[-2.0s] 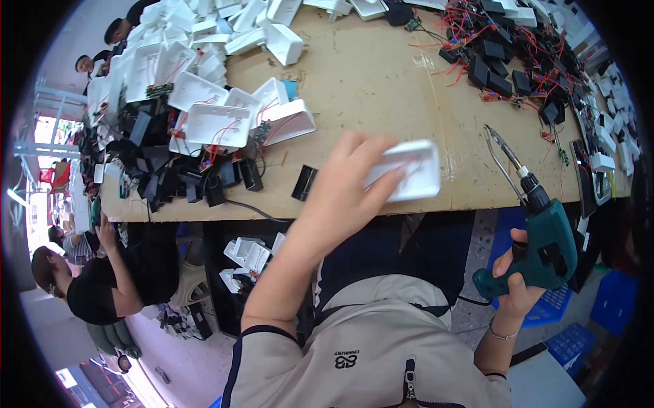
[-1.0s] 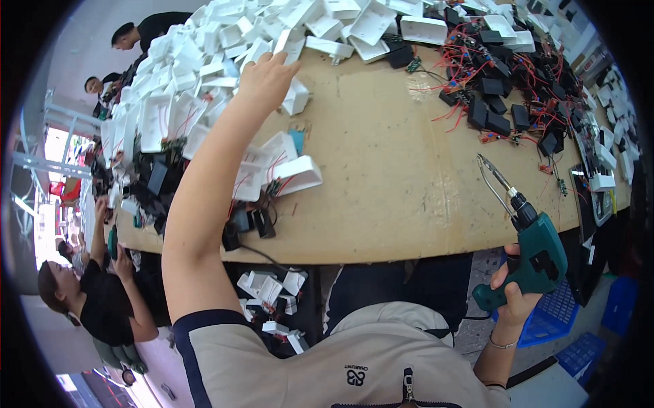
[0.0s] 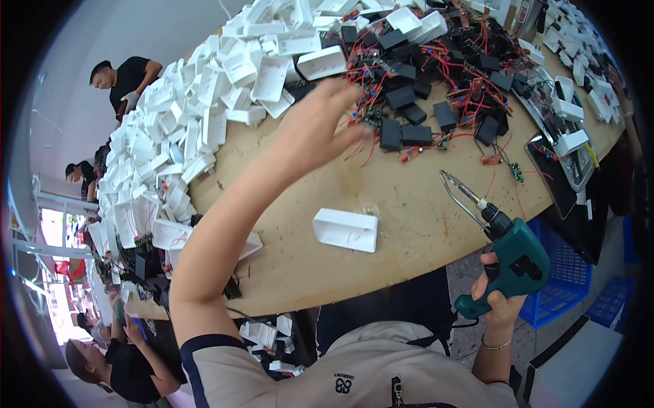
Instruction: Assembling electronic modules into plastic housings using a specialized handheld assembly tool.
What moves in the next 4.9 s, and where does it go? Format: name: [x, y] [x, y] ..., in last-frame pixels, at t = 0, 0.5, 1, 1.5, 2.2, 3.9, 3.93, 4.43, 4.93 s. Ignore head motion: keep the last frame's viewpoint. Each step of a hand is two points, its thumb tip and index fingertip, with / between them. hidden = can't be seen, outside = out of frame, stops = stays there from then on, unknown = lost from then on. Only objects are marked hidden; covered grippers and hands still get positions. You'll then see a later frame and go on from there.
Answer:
green soldering gun: [519, 259] [524, 250] [535, 261] [533, 260] [464, 249] [452, 239] [452, 238] [435, 228] [443, 229]
black module with wired circuit board: [401, 97] [398, 110] [293, 148] [245, 148] stops
black module with wired circuit board: hidden hidden [336, 180] [291, 197] [286, 230] [312, 254] [311, 254] [294, 251] [289, 258]
black module with wired circuit board: hidden hidden [333, 151] [269, 196] [265, 213] stops
left hand: [367, 134]/[359, 92] [378, 118]/[397, 77] [297, 167]/[304, 133] [275, 190]/[257, 154] [205, 233]/[208, 205] [394, 277]/[397, 269] [393, 279]/[396, 271] [366, 274]/[374, 268] [370, 257]/[370, 251]
right hand: [494, 294]/[504, 245] [501, 283]/[512, 236] [508, 295]/[517, 247] [508, 300]/[516, 246] [459, 292]/[438, 231] [455, 281]/[427, 231] [455, 281]/[426, 231] [430, 263]/[417, 212] [433, 268]/[427, 210]

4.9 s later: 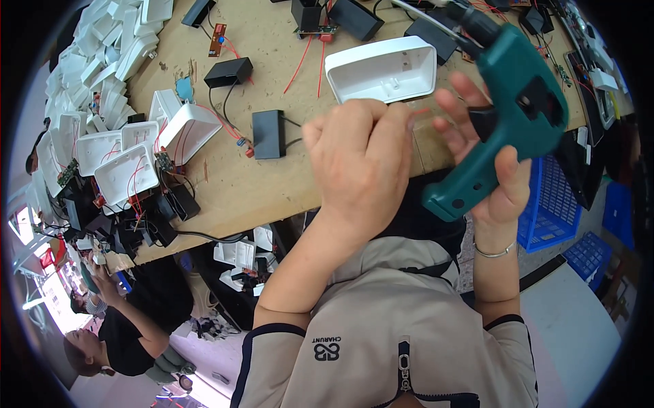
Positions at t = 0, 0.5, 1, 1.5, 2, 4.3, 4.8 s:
green soldering gun: [522, 100] [548, 226] [530, 220] [521, 210] [518, 204] [543, 228] [551, 228]
white plastic housing: [381, 71] [393, 66] [395, 62] stops
left hand: [403, 128]/[407, 116] [379, 89]/[376, 90] [382, 81]/[377, 80] [380, 86]/[377, 85] [393, 77]/[382, 74] [394, 76]/[383, 73] [399, 79]/[384, 68]
right hand: [521, 150]/[484, 75] [505, 265]/[521, 197] [480, 257]/[503, 197] [468, 248]/[495, 192] [467, 243]/[488, 193] [488, 267]/[515, 198] [498, 266]/[525, 196]

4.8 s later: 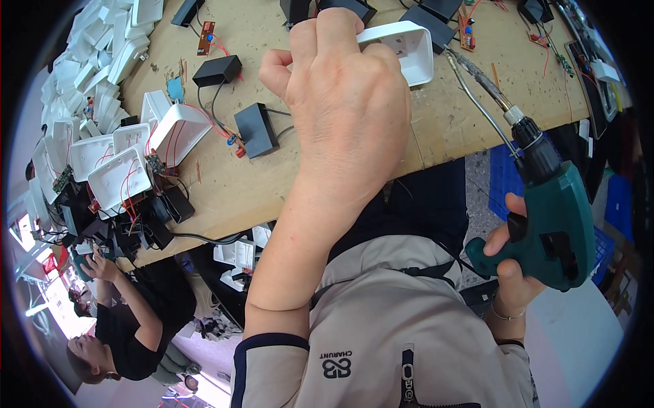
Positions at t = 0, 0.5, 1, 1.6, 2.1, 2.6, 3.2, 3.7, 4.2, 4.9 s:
green soldering gun: [557, 224] [572, 207] [540, 108] [511, 79] [509, 77] [519, 83] [541, 227] [515, 215] [514, 202] [516, 201]
black module with wired circuit board: [256, 130] [269, 131] [283, 134] [268, 137] stops
left hand: [395, 69]/[380, 59] [295, 147]/[311, 123] [394, 144]/[413, 124] [380, 95]/[385, 70] [399, 86]/[397, 78] [388, 72]/[383, 64] [381, 62]/[382, 61] [382, 63]/[382, 62] [385, 64]/[384, 64] [387, 69]/[382, 68]
right hand: [503, 266]/[530, 191] [528, 259]/[539, 176] [537, 163]/[509, 81] [509, 123]/[470, 58] [506, 123]/[468, 58] [511, 137]/[480, 66] [474, 264]/[496, 199] [457, 253]/[478, 197] [456, 242]/[473, 196] [461, 235]/[476, 201]

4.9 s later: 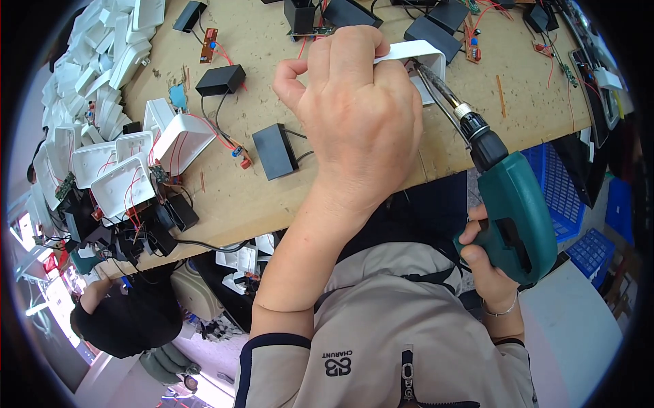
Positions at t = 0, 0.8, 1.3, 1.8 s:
right hand: [460, 247]/[476, 213] [456, 261]/[484, 198] [454, 258]/[485, 192] [455, 260]/[487, 192]

